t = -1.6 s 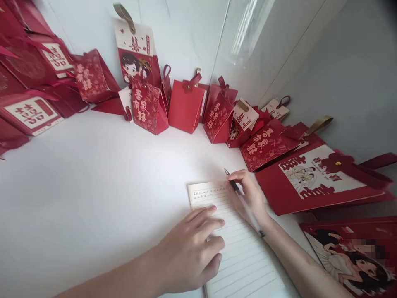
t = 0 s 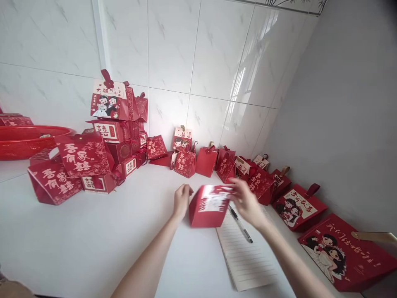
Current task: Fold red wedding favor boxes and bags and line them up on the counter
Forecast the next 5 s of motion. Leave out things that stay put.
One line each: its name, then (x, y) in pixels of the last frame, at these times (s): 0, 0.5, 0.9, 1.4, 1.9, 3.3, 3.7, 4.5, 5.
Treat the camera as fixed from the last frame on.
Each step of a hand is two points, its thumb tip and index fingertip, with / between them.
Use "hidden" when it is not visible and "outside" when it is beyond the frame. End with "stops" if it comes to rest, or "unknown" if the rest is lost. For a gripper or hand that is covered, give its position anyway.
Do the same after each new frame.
lined notepad: (244, 248) (244, 248) (244, 247) (259, 234) stops
red favor box with clear window: (210, 205) (201, 216) (196, 192) (214, 214) (214, 215) (217, 220) stops
left hand: (190, 185)/(192, 194) (208, 198)/(209, 184) (198, 183)/(191, 180) (213, 197)/(211, 201) (216, 191)/(219, 184) (216, 203)/(230, 192) (215, 202)/(229, 192) stops
right hand: (233, 190)/(234, 178) (207, 207)/(200, 194) (218, 219)/(213, 207) (228, 199)/(223, 193) (223, 204)/(224, 199) (224, 203)/(223, 200) stops

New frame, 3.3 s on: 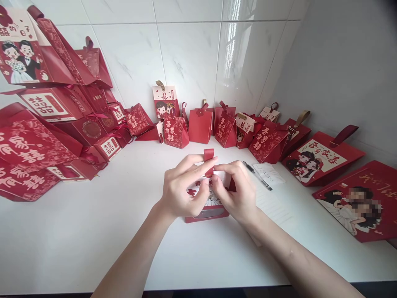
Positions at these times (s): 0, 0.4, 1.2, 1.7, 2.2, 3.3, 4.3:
red favor box with clear window: (207, 197) (207, 198) (206, 197) (206, 197) (206, 196) (228, 159) (213, 167)
left hand: (204, 177)/(221, 160) (202, 175)/(220, 160) (200, 172)/(216, 160) (202, 172)/(218, 160) (201, 171)/(215, 158) (214, 171)/(213, 157) (209, 165)/(196, 139)
right hand: (216, 174)/(213, 172) (216, 173)/(212, 173) (214, 173)/(213, 173) (215, 173)/(213, 175) (216, 171)/(213, 173) (256, 147)/(253, 149) (222, 157)/(218, 163)

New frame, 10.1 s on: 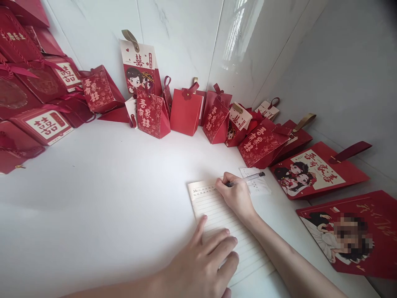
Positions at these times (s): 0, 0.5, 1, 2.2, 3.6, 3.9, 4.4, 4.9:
black and clear pen: (244, 179) (246, 179) (250, 179) (248, 213) stops
lined notepad: (231, 229) (231, 229) (231, 229) (231, 229) (220, 242) (229, 218) (259, 259) (259, 259)
red favor box with bride and groom picture: (315, 172) (315, 172) (315, 172) (303, 173) (148, 164) (160, 182) (172, 214) (177, 227)
left hand: (233, 280)/(233, 259) (234, 282)/(232, 259) (232, 281)/(233, 260) (220, 273)/(229, 292) (141, 156)/(139, 152) (150, 165)/(157, 162) (173, 186)/(173, 173) (174, 194)/(166, 180)
right hand: (219, 180)/(228, 190) (220, 180)/(228, 190) (221, 177)/(229, 188) (328, 171)/(339, 156) (188, 201)/(182, 189) (199, 201)/(185, 185) (162, 223)/(180, 171) (190, 203)/(201, 189)

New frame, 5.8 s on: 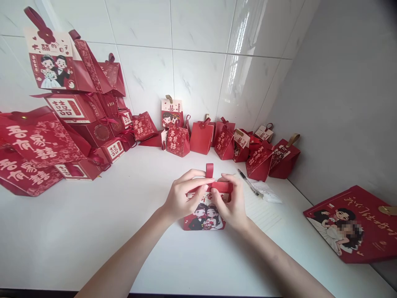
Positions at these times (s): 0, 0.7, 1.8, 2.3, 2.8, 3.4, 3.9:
red favor box with bride and groom picture: (206, 207) (206, 208) (232, 178) (209, 169) (208, 168) (214, 172) (219, 185)
left hand: (204, 185)/(217, 181) (204, 186)/(215, 183) (212, 196)/(204, 167) (193, 166)/(183, 156) (189, 164)/(190, 160) (192, 166)/(195, 168) (210, 190)/(206, 180)
right hand: (214, 188)/(218, 179) (215, 186)/(216, 189) (257, 171)/(250, 170) (229, 173)/(231, 168) (227, 168)/(227, 176) (239, 167)/(240, 166) (241, 167)/(244, 160)

